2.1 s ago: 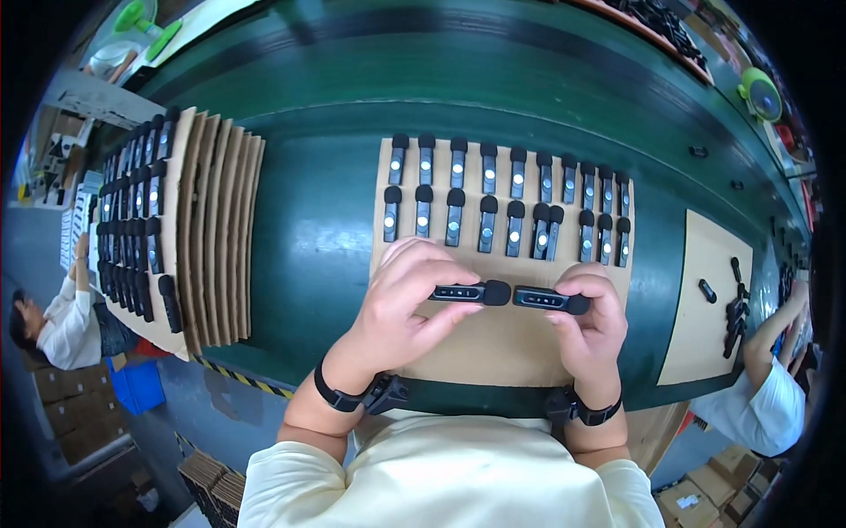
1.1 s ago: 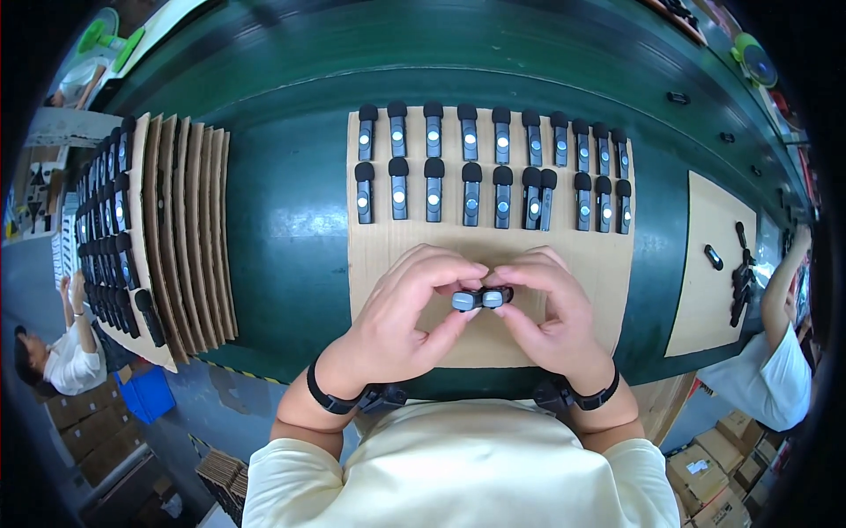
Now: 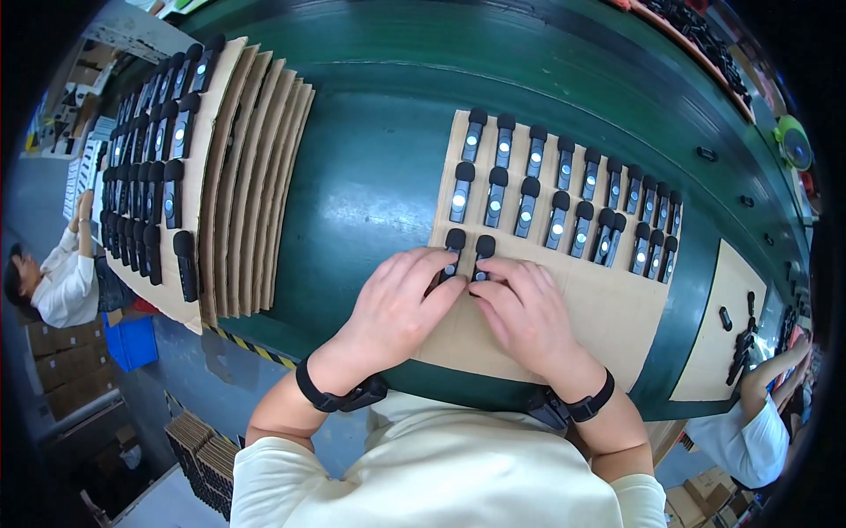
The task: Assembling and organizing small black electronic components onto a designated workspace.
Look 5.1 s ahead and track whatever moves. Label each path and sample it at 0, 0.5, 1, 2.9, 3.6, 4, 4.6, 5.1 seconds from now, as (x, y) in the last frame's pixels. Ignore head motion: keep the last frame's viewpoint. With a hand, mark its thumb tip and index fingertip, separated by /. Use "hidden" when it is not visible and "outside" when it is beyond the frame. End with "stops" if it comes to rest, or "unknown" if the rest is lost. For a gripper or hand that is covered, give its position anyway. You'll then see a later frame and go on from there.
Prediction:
left hand: (445, 298)/(456, 283) (383, 298)/(385, 286) (205, 287)/(191, 275) (182, 284)/(168, 276) (189, 288)/(171, 277) (179, 288)/(163, 271) (179, 279)/(167, 263) (190, 283)/(178, 267)
right hand: (487, 304)/(479, 289) (508, 296)/(500, 279) (514, 294)/(511, 286) (509, 298)/(504, 296) unknown

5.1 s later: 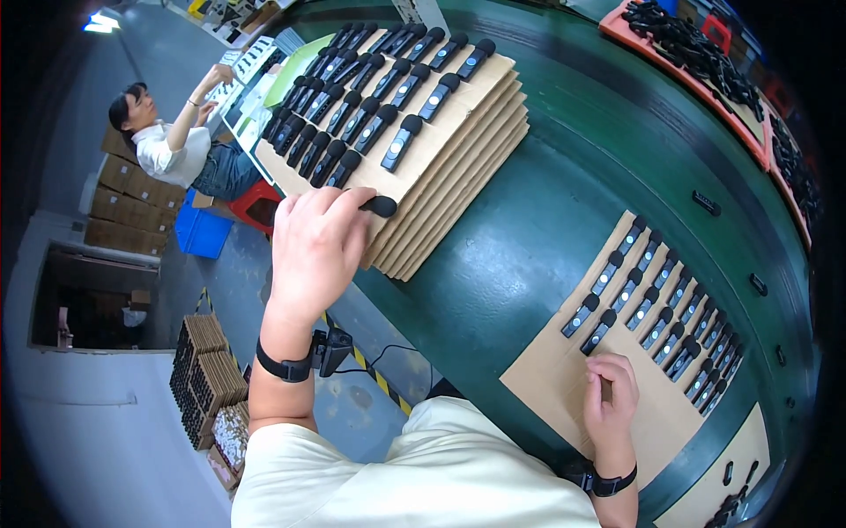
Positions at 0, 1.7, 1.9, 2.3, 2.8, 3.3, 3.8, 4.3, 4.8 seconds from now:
black clip-on microphone: (706, 202) (706, 202) (706, 202) (706, 202) (706, 202) (608, 119) (611, 112) (635, 137) (591, 149)
black clip-on microphone: (759, 284) (759, 284) (759, 284) (759, 284) (759, 284) (759, 284) (759, 284) (763, 246) (763, 407)
black clip-on microphone: (780, 355) (780, 355) (780, 355) (780, 355) (780, 355) (760, 295) (710, 214) (725, 245) (749, 421)
left hand: (367, 219)/(367, 198) (341, 230)/(343, 208) (342, 233)/(342, 208) (351, 235)/(346, 206) (608, 193)/(615, 172) (601, 121)/(604, 104) (603, 116)/(597, 105) (625, 142)/(628, 132) (565, 152)/(569, 139)
right hand: (594, 373)/(594, 369) (597, 372)/(593, 370) (596, 373)/(592, 370) (596, 375)/(594, 372) (599, 405)/(602, 400) (757, 316)/(763, 301) (707, 222)/(710, 210) (724, 259)/(726, 245) (744, 430)/(752, 420)

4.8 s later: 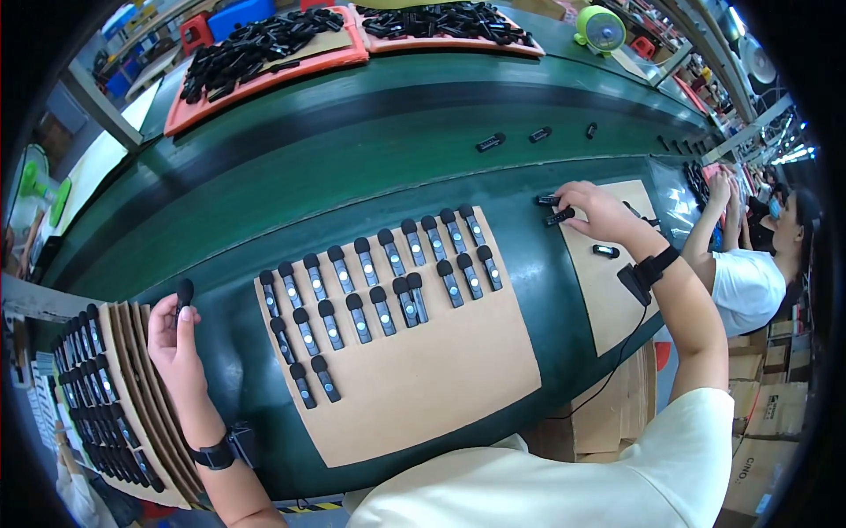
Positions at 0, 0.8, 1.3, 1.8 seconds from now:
black clip-on microphone: (181, 301) (287, 418) (375, 454) (376, 464)
black clip-on microphone: (550, 199) (538, 230) (521, 268) (521, 268)
black clip-on microphone: (559, 216) (546, 246) (527, 284) (527, 284)
black clip-on microphone: (490, 141) (478, 207) (447, 416) (448, 431)
left hand: (185, 310)/(180, 295) (300, 423)/(280, 408) (392, 448)/(372, 434) (395, 459)/(374, 446)
right hand: (569, 220)/(564, 207) (485, 220)/(477, 200) (453, 434)/(452, 398) (447, 446)/(452, 411)

